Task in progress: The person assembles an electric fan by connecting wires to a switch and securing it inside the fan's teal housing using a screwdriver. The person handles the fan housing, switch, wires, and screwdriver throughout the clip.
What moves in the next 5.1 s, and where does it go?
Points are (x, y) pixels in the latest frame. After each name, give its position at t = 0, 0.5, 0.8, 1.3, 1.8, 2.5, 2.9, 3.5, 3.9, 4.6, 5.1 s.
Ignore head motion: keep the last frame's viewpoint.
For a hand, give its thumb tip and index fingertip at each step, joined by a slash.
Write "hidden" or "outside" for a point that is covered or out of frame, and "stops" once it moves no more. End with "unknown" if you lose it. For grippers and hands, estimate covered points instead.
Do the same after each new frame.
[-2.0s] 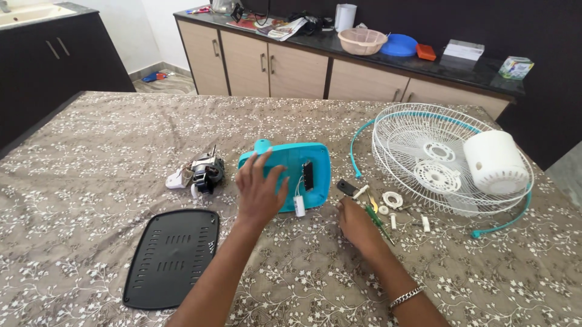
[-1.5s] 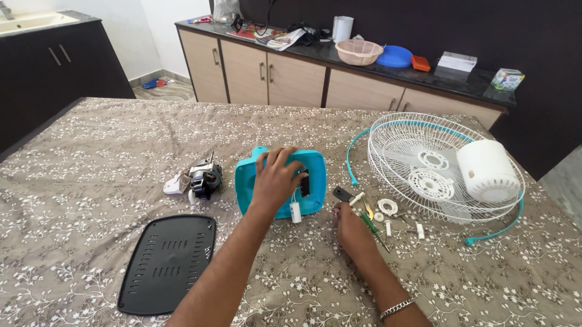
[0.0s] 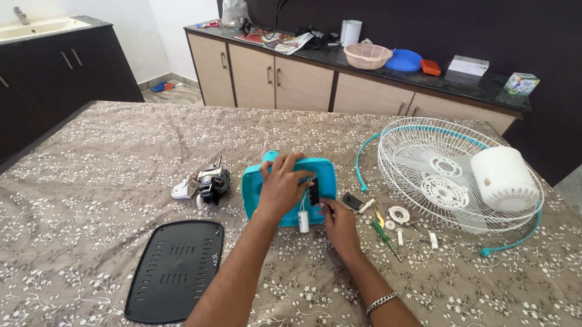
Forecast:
right hand: (323, 204)/(321, 199) (321, 206)/(319, 201) (322, 201)/(321, 196) (320, 190)/(321, 188) (320, 184)/(317, 179) (314, 179)/(314, 176) (315, 179)/(318, 179) (321, 178)/(322, 179) (347, 198)/(348, 202) (376, 207)/(382, 211) (372, 233)/(376, 221)

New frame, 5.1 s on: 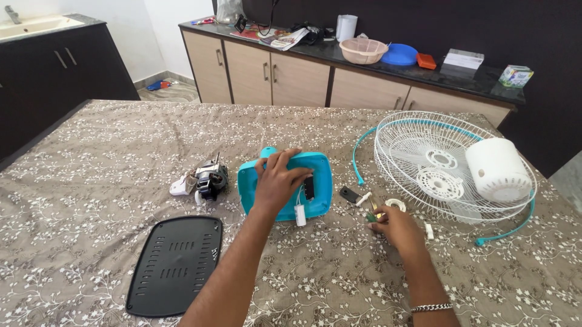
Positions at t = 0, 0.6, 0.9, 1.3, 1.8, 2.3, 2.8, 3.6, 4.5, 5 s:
green screwdriver: (376, 220) (348, 185) (326, 193) (324, 193) (324, 195) (321, 194) (320, 193) (320, 189) stops
right hand: (369, 226)/(374, 214) (345, 187)/(347, 179) (321, 196)/(328, 188) (319, 196)/(325, 187) (319, 198)/(326, 192) (319, 199)/(321, 192) (320, 198)/(319, 191) (324, 198)/(315, 188) (320, 201)/(316, 188) (316, 204)/(309, 192)

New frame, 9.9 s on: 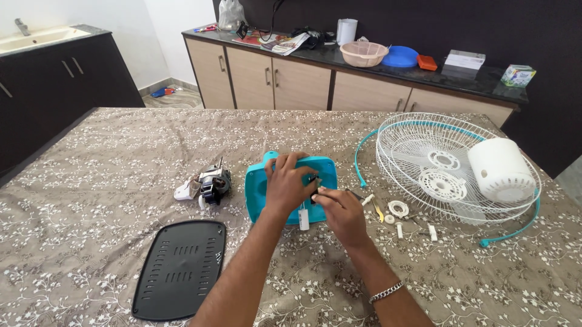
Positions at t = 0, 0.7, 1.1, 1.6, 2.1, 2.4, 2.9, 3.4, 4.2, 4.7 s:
green screwdriver: (319, 189) (321, 185) (320, 186) (320, 186) (321, 186) (320, 186) (322, 187) (341, 194) hidden hidden
left hand: (315, 183)/(313, 176) (312, 181)/(314, 176) (313, 181)/(314, 176) (314, 182)/(313, 176) (316, 181)/(313, 176) (315, 184)/(312, 176) (314, 185)/(314, 177) (314, 196)/(315, 177) (219, 238)/(211, 230) (225, 214)/(218, 217)
right hand: (322, 201)/(316, 196) (327, 202)/(320, 193) (326, 205)/(316, 195) (326, 205)/(316, 198) (326, 201)/(319, 186) (327, 200)/(317, 193) (325, 198)/(320, 194) (328, 195)/(337, 183) (350, 215)/(347, 198) (329, 216)/(333, 207)

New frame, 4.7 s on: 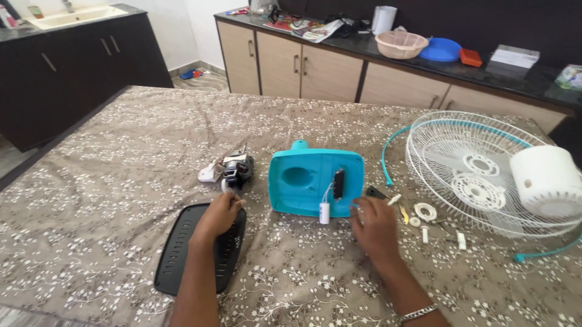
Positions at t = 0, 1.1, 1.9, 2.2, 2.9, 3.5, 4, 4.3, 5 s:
left hand: (246, 198)/(239, 201) (292, 181)/(279, 175) (288, 182)/(269, 172) (340, 207)/(341, 167) (337, 204)/(340, 166) (331, 208)/(343, 161) (327, 199)/(337, 167) stops
right hand: (351, 210)/(356, 202) (345, 213)/(345, 209) (348, 210)/(346, 204) (348, 208)/(347, 201) (347, 205)/(345, 197) (347, 203)/(343, 199) (342, 204)/(338, 200) stops

